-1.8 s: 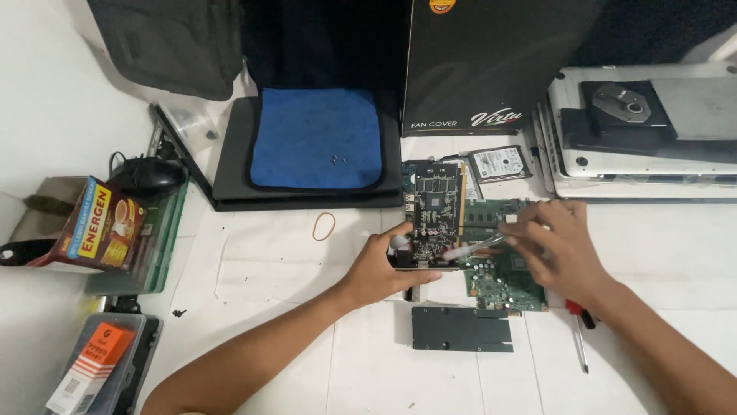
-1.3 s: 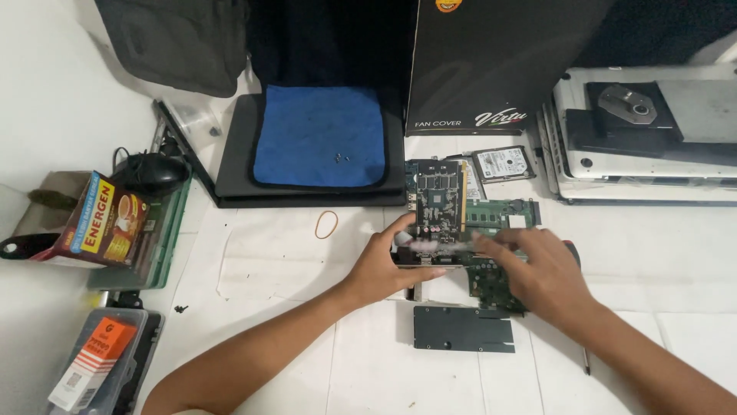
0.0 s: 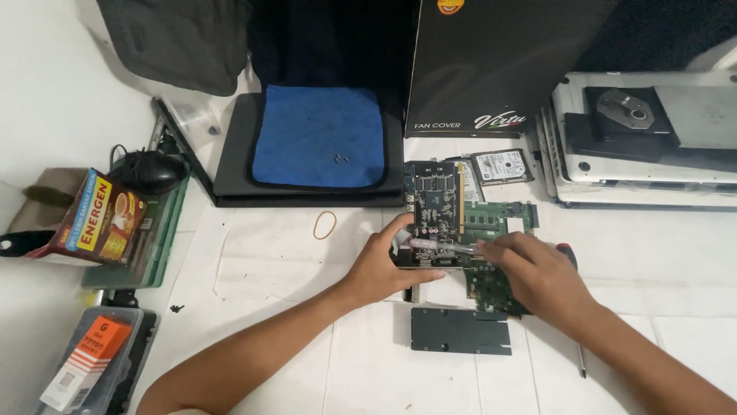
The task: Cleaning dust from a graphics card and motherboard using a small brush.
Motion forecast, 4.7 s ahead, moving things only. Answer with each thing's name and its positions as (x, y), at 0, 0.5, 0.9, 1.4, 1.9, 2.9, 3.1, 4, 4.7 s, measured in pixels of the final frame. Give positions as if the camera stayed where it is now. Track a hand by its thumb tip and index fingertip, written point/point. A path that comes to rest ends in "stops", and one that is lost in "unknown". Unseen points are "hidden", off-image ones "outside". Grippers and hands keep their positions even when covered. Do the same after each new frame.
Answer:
clear toothbrush with pink bristles: (461, 249) (464, 248) (454, 264) (452, 257) (454, 253) (451, 257) (457, 251) (460, 248) (461, 248)
right hand: (497, 262)/(482, 259) (503, 258)/(488, 257) (496, 266)/(481, 264) (508, 261)/(482, 254) (494, 263)/(477, 254) (491, 261)/(478, 257) (494, 258)/(479, 256) (509, 251)/(483, 247) (506, 252)/(485, 245)

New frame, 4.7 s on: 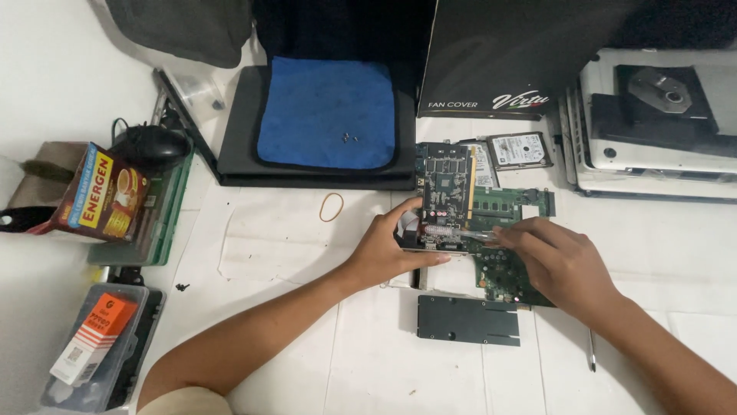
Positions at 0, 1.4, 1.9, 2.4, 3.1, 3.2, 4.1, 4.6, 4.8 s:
black graphics card: (444, 203) (447, 201) (448, 201) (448, 201) (450, 204) (449, 201) (463, 221) stops
clear toothbrush with pink bristles: (474, 235) (476, 240) (476, 242) (476, 242) (510, 215) (494, 231) (492, 226) (532, 193) (489, 231)
left hand: (445, 258)/(422, 200) (444, 262)/(427, 201) (444, 265)/(428, 202) (446, 265)/(429, 203) (445, 266)/(427, 204) (444, 264)/(425, 202) (446, 282)/(436, 218) stops
right hand: (522, 241)/(500, 233) (505, 249)/(498, 243) (502, 250)/(494, 242) (504, 249)/(497, 243) (539, 226)/(534, 218) (531, 237)/(523, 226) (530, 233)/(525, 234) (552, 217)/(550, 216) (534, 236)/(526, 235)

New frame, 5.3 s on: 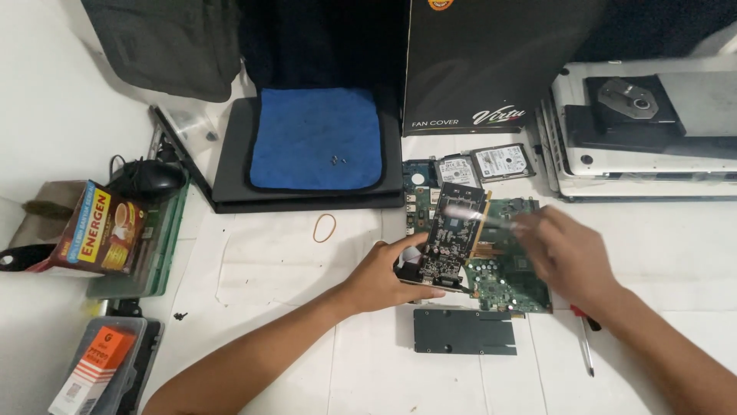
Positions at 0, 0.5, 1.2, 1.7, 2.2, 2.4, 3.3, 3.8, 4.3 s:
black graphics card: (453, 236) (451, 235) (439, 223) (435, 218) (443, 225) (442, 221) (446, 228) (450, 231) (450, 235)
clear toothbrush with pink bristles: (495, 221) (502, 210) (492, 228) (499, 226) (480, 251) (493, 234) (500, 223) (509, 207) (480, 238)
left hand: (437, 296)/(427, 234) (438, 294)/(430, 233) (434, 283)/(415, 223) (431, 278)/(412, 220) (432, 287)/(413, 224) (431, 285)/(413, 224) (436, 286)/(423, 226) (436, 292)/(424, 229) (434, 294)/(423, 231)
right hand: (517, 240)/(512, 227) (526, 229)/(518, 217) (514, 243)/(504, 230) (524, 232)/(509, 222) (516, 240)/(503, 244) (519, 236)/(506, 238) (523, 233)/(510, 224) (528, 228)/(527, 230) (515, 243)/(511, 243)

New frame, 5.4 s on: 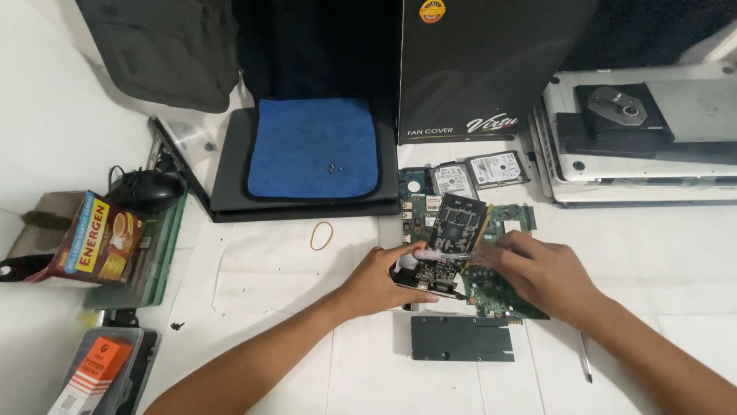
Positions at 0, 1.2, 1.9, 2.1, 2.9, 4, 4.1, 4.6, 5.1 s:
black graphics card: (449, 244) (434, 226) (433, 224) (437, 227) (443, 238) stops
clear toothbrush with pink bristles: (465, 256) (479, 252) (486, 240) (485, 246) (477, 264) (472, 269) (472, 269) (472, 270) (486, 254)
left hand: (433, 301)/(425, 244) (430, 283)/(409, 228) (419, 291)/(410, 230) (426, 288)/(409, 230) (431, 300)/(421, 236) stops
right hand: (505, 258)/(497, 252) (507, 254)/(496, 242) (508, 249)/(500, 247) (511, 250)/(501, 241) (495, 264)/(493, 254) (486, 268)/(484, 255) (485, 268)/(484, 255) (483, 269)/(482, 257) (504, 257)/(502, 243)

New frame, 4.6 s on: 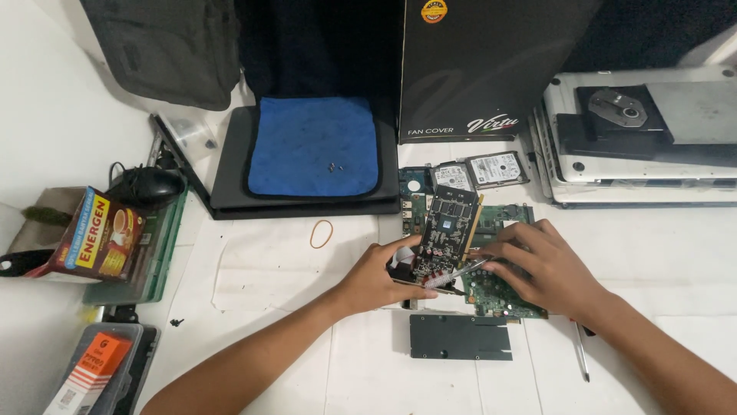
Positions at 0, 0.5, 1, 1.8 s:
clear toothbrush with pink bristles: (471, 267) (486, 252) (495, 237) (470, 264)
left hand: (431, 296)/(426, 238) (431, 295)/(421, 237) (431, 292)/(417, 233) (428, 273)/(420, 236)
right hand: (483, 266)/(481, 254) (504, 255)/(502, 241) (512, 246)/(506, 234) (492, 265)/(487, 250)

